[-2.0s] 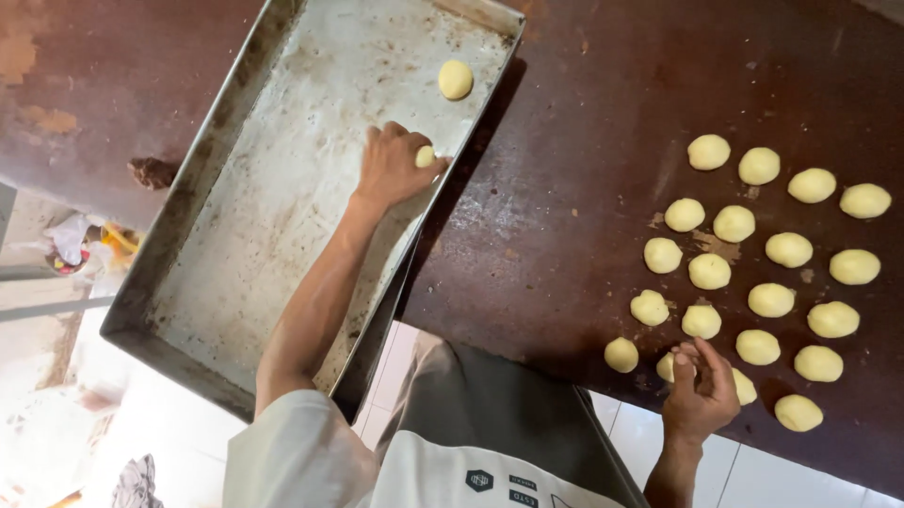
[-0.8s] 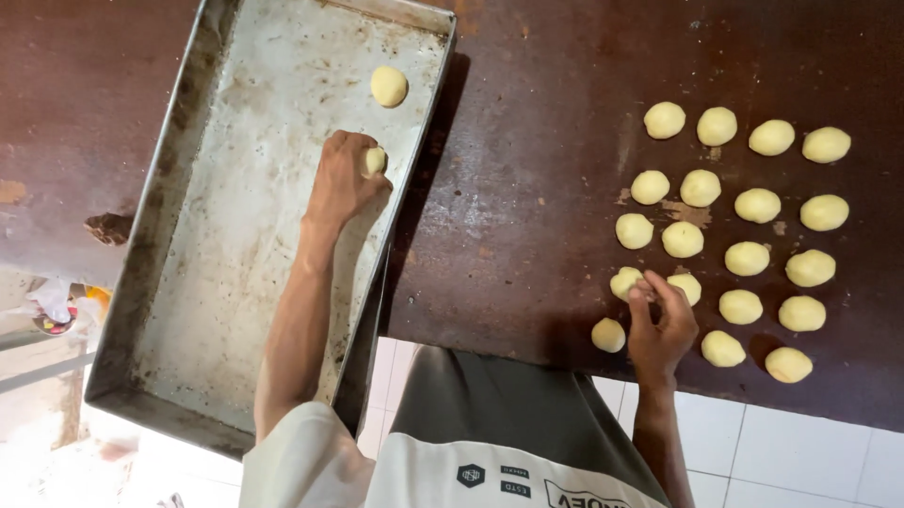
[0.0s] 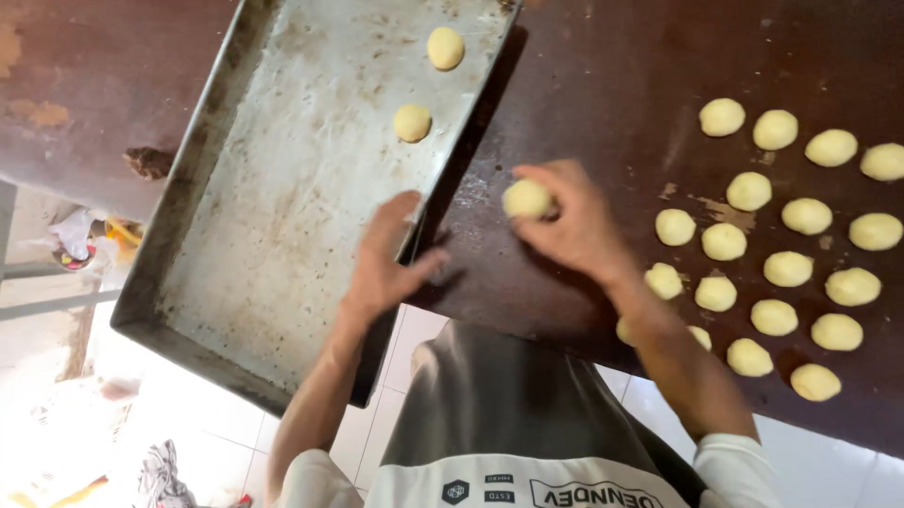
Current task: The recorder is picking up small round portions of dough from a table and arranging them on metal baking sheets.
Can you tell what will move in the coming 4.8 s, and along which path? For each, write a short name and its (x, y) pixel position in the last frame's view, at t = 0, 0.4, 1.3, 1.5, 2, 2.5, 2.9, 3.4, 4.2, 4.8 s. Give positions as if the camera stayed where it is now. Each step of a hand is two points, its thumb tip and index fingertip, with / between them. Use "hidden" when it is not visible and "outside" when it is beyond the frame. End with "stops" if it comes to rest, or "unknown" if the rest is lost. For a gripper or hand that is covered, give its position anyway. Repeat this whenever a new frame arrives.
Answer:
yellow dough ball: (527, 200) (396, 183) (388, 179) stops
yellow dough ball: (675, 226) (675, 226) (657, 222) (550, 256) (364, 237) (363, 235) (363, 235) (363, 235) (344, 258) (348, 263)
yellow dough ball: (662, 281) (662, 281) (662, 281) (662, 281) (662, 281) (660, 275) (544, 296) (322, 330) stops
yellow dough ball: (624, 332) (624, 332) (624, 332) (624, 332) (624, 332) (624, 332) (624, 332) (624, 332) (624, 332) (596, 310)
left hand: (434, 245)/(412, 196) (410, 199)/(391, 171) (456, 225)/(448, 184) (526, 294)/(527, 242) (378, 249)/(366, 218) (406, 230)/(401, 185) (534, 335)/(555, 283) (336, 340)/(318, 317) (378, 256)/(362, 217) (574, 328)/(608, 296)
right hand: (523, 220)/(523, 170) (537, 237)/(554, 193) (638, 231)/(662, 200) (540, 273)/(547, 233) (624, 272)/(641, 243) (644, 281)/(668, 249) (534, 319)/(560, 246) (526, 293)/(525, 246) (647, 341)/(674, 310) (594, 321)/(617, 263)

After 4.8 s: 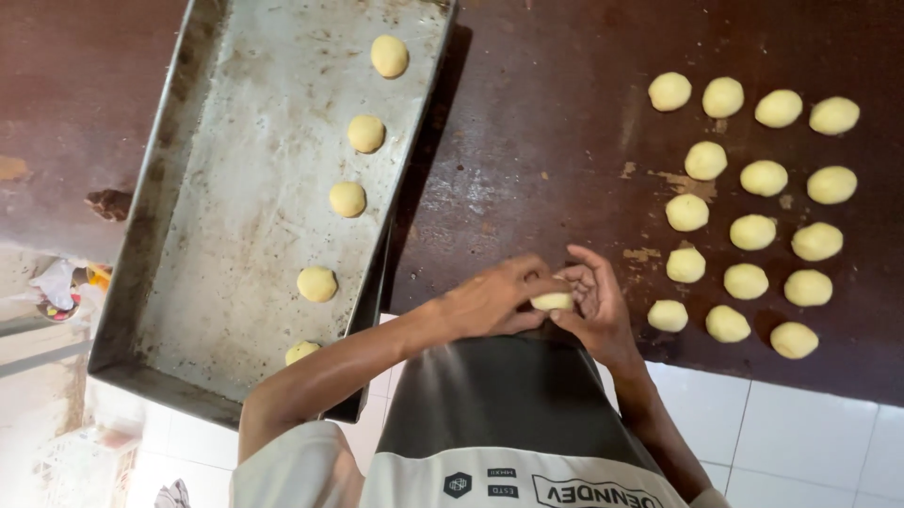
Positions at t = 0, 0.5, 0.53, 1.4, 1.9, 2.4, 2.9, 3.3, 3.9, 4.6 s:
yellow dough ball: (552, 299) (307, 75) (302, 70) (315, 63) stops
yellow dough ball: (667, 316) (675, 313) (675, 313) (691, 307) (541, 233) (303, 148) (288, 134) stops
yellow dough ball: (727, 325) (727, 325) (727, 325) (727, 325) (727, 325) (734, 324) (707, 315) (518, 270) (269, 216) (267, 203)
yellow dough ball: (685, 265) (685, 265) (685, 265) (685, 265) (685, 265) (685, 265) (685, 265) (685, 265) (685, 265) (596, 261)
left hand: (535, 320)/(563, 284) (323, 89)/(300, 57) (316, 84)/(294, 55) (675, 328)/(707, 306) (534, 252)/(552, 220) (322, 158)/(300, 128) (529, 225)/(537, 190) (520, 287)/(531, 252) (284, 231)/(258, 197) (536, 301)/(548, 252)
right hand: (556, 310)/(573, 251) (610, 288)/(629, 256) (617, 288)/(636, 257) (722, 349)/(740, 339) (703, 314)/(716, 303) (720, 312)/(745, 302) (688, 314)/(715, 301) (557, 295)/(573, 231) (667, 259)/(685, 236) (581, 275)/(614, 228)

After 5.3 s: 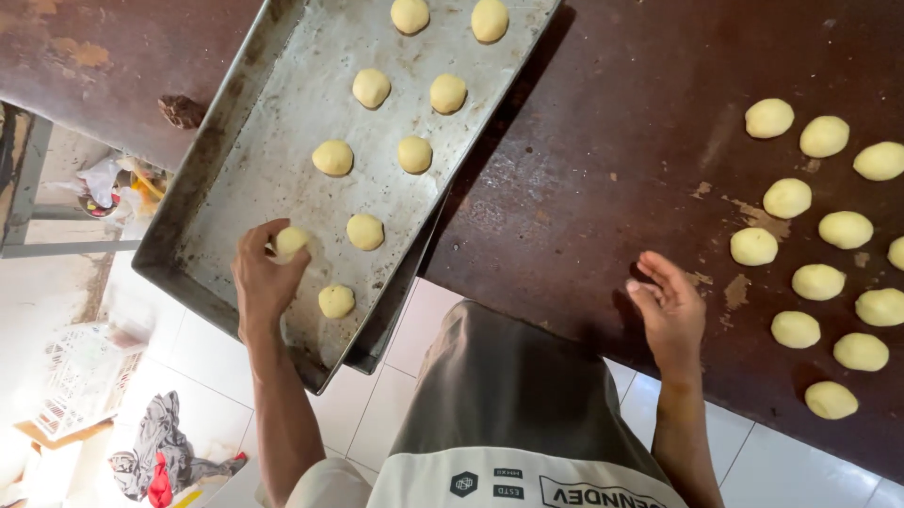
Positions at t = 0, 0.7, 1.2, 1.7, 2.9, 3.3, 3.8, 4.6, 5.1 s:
yellow dough ball: (753, 246) (753, 246) (540, 267) (211, 230) stops
yellow dough ball: (787, 198) (787, 198) (787, 198) (787, 198) (448, 203) (250, 161) stops
yellow dough ball: (768, 119) (768, 119) (768, 119) (768, 119) (768, 119) (768, 119) (753, 117) (506, 225) (279, 83)
left hand: (312, 252)/(295, 223) (527, 239)/(527, 204) (549, 285)/(560, 245) (222, 233)/(193, 225) (458, 212)/(437, 174) (255, 161)/(230, 151) (324, 148)/(295, 112) (517, 234)/(508, 199) (289, 83)/(275, 68)
right hand: (630, 285)/(645, 255) (726, 242)/(787, 229) (596, 306)/(600, 239) (684, 240)/(697, 207) (567, 273)/(590, 215) (661, 241)/(674, 211) (740, 117)/(788, 97) (546, 270)/(573, 215) (662, 256)/(681, 232)

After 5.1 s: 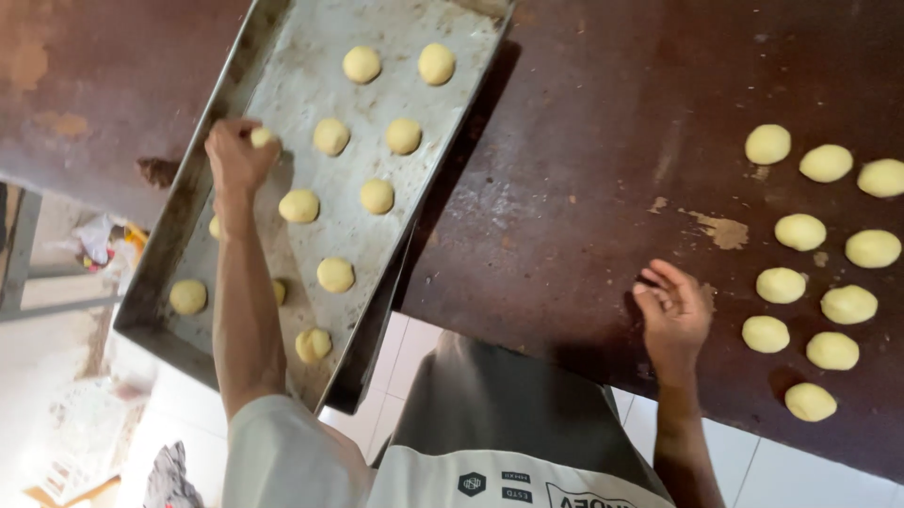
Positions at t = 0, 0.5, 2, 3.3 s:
yellow dough ball: (767, 144) (767, 142) (289, 66) (311, 65)
yellow dough ball: (825, 162) (825, 162) (825, 162) (525, 244)
left hand: (271, 136)/(257, 122) (317, 135)/(289, 96) (296, 74)/(281, 48) (531, 258)/(542, 230)
right hand: (642, 286)/(659, 261) (755, 167)/(794, 133) (730, 298)/(751, 283) (565, 281)/(595, 198)

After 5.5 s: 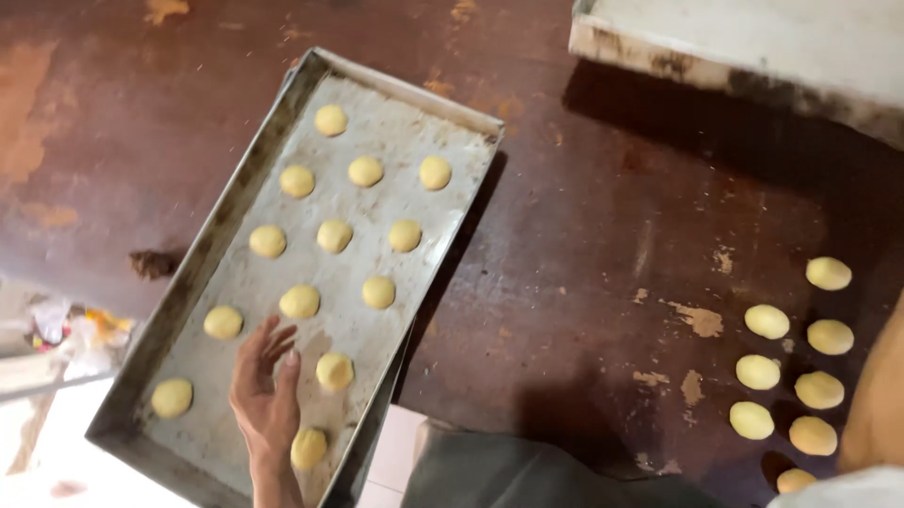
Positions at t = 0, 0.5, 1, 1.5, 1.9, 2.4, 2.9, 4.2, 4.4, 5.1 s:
yellow dough ball: (757, 371) (757, 371) (757, 371) (757, 371) (757, 371) (757, 371) (757, 371) (743, 386) (672, 401) (619, 399)
yellow dough ball: (751, 419) (751, 419) (751, 419) (751, 419) (751, 419) (751, 419) (751, 419) (738, 433) (715, 436) (653, 443)
metal baking tray: (763, 35) (517, 184) (232, 300) (236, 286) (272, 280) (323, 271) (317, 279) (272, 311) stops
left hand: (292, 355)/(268, 321) (175, 441)/(208, 353) outside/(114, 504) outside/(127, 506) unknown

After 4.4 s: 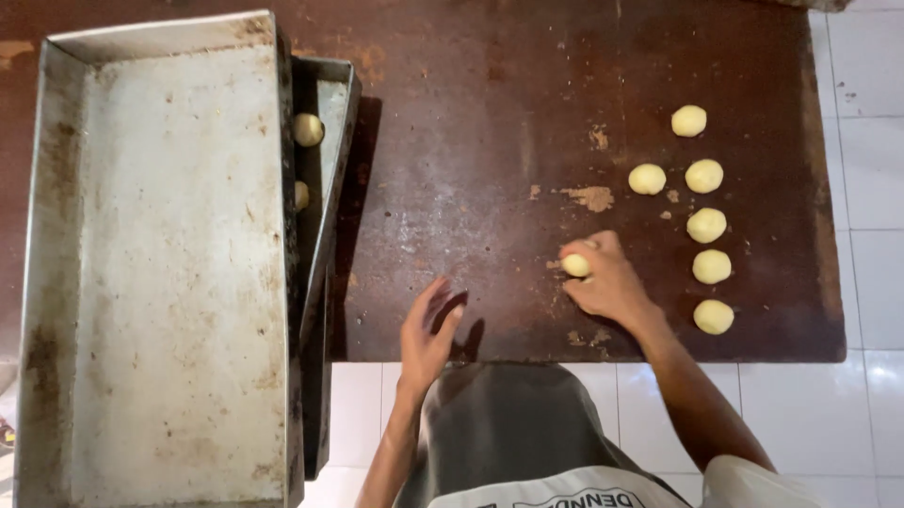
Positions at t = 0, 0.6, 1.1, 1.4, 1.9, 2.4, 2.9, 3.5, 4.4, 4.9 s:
yellow dough ball: (575, 264) (525, 274) (196, 180) (184, 123) (163, 124) (163, 124) (137, 125) (114, 126) (79, 125) (79, 125)
yellow dough ball: (621, 279) (558, 299) (558, 299) (558, 299) (558, 299) (391, 222) (211, 139) (186, 128) stops
yellow dough ball: (647, 179) (647, 179) (647, 179) (647, 179) (647, 179) (647, 179) (647, 179) (647, 179) (620, 173) (396, 268)
left hand: (459, 311)/(442, 280) (522, 286)/(530, 266) (207, 170)/(184, 150) (206, 132)/(179, 113) (262, 97)/(224, 44) (593, 300)/(606, 292) (222, 154)/(214, 126) (136, 141)/(119, 122) (202, 156)/(173, 105) (358, 293)/(367, 261)
right hand: (574, 285)/(565, 257) (584, 296)/(617, 257) (572, 289)/(586, 265) (575, 294)/(588, 270) (671, 293)/(692, 279) (640, 276)/(653, 260) (613, 268)/(620, 260) (602, 297)/(612, 284) (594, 174)/(617, 157) (381, 282)/(365, 204)

